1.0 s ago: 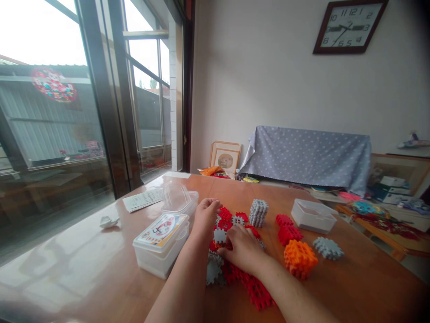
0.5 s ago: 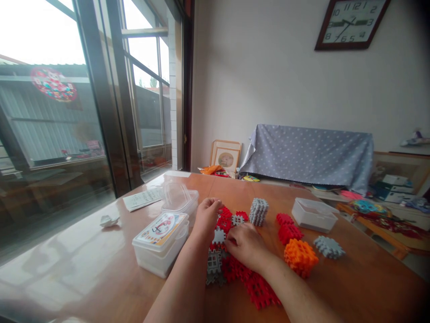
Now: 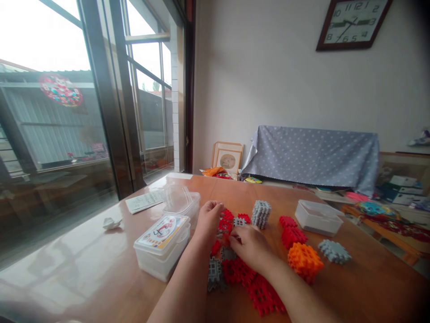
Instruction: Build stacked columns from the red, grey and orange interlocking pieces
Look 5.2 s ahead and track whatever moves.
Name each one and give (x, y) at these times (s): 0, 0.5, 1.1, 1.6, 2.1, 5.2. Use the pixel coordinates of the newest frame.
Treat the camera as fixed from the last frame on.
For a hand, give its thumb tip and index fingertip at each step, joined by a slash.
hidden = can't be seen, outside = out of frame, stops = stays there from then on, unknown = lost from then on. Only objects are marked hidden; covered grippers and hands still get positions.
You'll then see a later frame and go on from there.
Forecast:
orange interlocking piece: hidden (246, 218) (265, 227) (309, 241) hidden hidden
left hand: (224, 204)/(223, 206) (247, 217)/(245, 224) (264, 226)/(258, 226) (286, 243)/(282, 250) (285, 234)/(284, 240) unknown
right hand: (234, 236)/(234, 242) (253, 217)/(254, 229) (270, 237)/(263, 216) (315, 249)/(308, 231) unknown

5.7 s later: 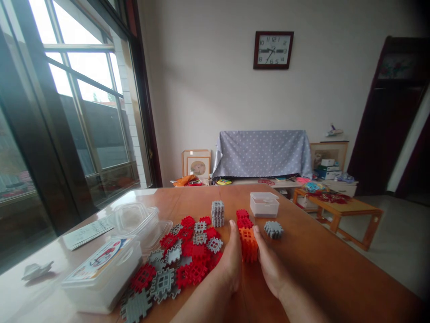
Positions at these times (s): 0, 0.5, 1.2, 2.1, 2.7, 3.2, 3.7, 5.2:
stack of orange pieces: (248, 245) (249, 244) (248, 243) (248, 244) (247, 243) (244, 243) (244, 243) (229, 235)
left hand: (236, 226)/(247, 225) (227, 221)/(236, 227) (247, 263)/(238, 225) (247, 261)/(243, 226) (247, 260)/(240, 224) (241, 263)/(233, 225) (242, 262)/(234, 225) (227, 251)/(221, 226)

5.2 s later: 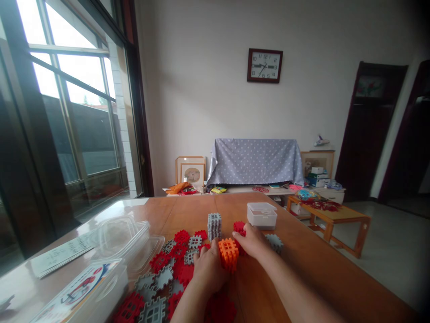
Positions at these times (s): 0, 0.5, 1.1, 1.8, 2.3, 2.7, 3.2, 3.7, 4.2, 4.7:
tall stack of red pieces: (241, 237) (241, 239) (241, 240) (241, 240) (242, 243) (253, 274) (259, 281) (263, 282) stops
right hand: (235, 232)/(244, 233) (241, 226)/(245, 234) (234, 232)/(242, 235) (235, 247)/(238, 243) (240, 255)/(240, 247) (256, 285)/(252, 276) (246, 285)/(249, 264) (247, 231)/(247, 230) (231, 226)/(232, 222) unknown

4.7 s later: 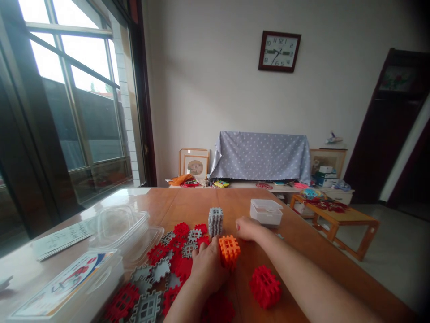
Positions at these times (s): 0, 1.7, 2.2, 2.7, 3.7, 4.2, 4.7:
stack of orange pieces: (229, 250) hidden hidden (244, 228) (245, 220) stops

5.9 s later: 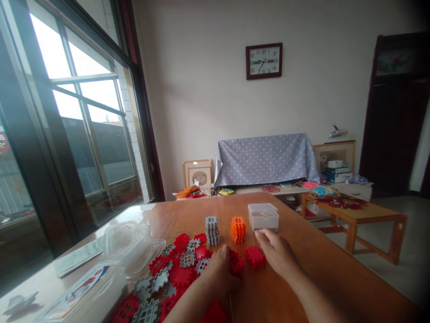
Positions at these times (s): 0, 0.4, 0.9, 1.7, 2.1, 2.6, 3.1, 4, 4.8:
tall stack of red pieces: (235, 264) (231, 250) (228, 253) stops
short stack of red pieces: (255, 257) (255, 257) (255, 257) (265, 259) (268, 264) (258, 302) (243, 311) (248, 312) (246, 305)
left hand: (237, 285)/(231, 261) (234, 269)/(228, 245) (253, 260)/(252, 231) (272, 275)/(259, 247) (279, 277)/(266, 256) (270, 320)/(255, 294) outside/(226, 270) outside/(222, 316) outside/(221, 322)
right hand: (258, 232)/(259, 244) (258, 234)/(258, 244) (274, 222)/(268, 225) (275, 221)/(269, 226) (275, 222)/(269, 226) (266, 229)/(261, 232) (252, 246)/(252, 250) (255, 308)/(254, 279) (247, 300)/(248, 274)

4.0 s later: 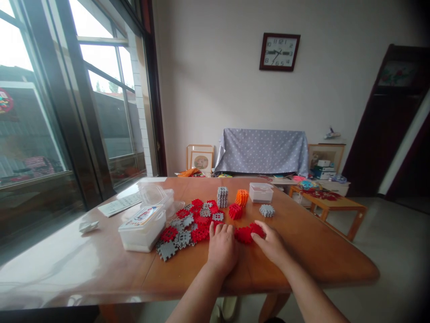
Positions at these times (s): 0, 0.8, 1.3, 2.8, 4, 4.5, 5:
left hand: (235, 241)/(236, 234) (235, 238)/(235, 237) (236, 238)/(235, 237) (238, 238)/(237, 238) (248, 242)/(245, 228) (248, 239)/(248, 222) (244, 236)/(244, 228)
right hand: (255, 233)/(254, 221) (250, 230)/(250, 219) (250, 229)/(251, 219) (241, 234)/(248, 225) (261, 231)/(256, 224) (261, 229)/(256, 230) (262, 230)/(263, 235)

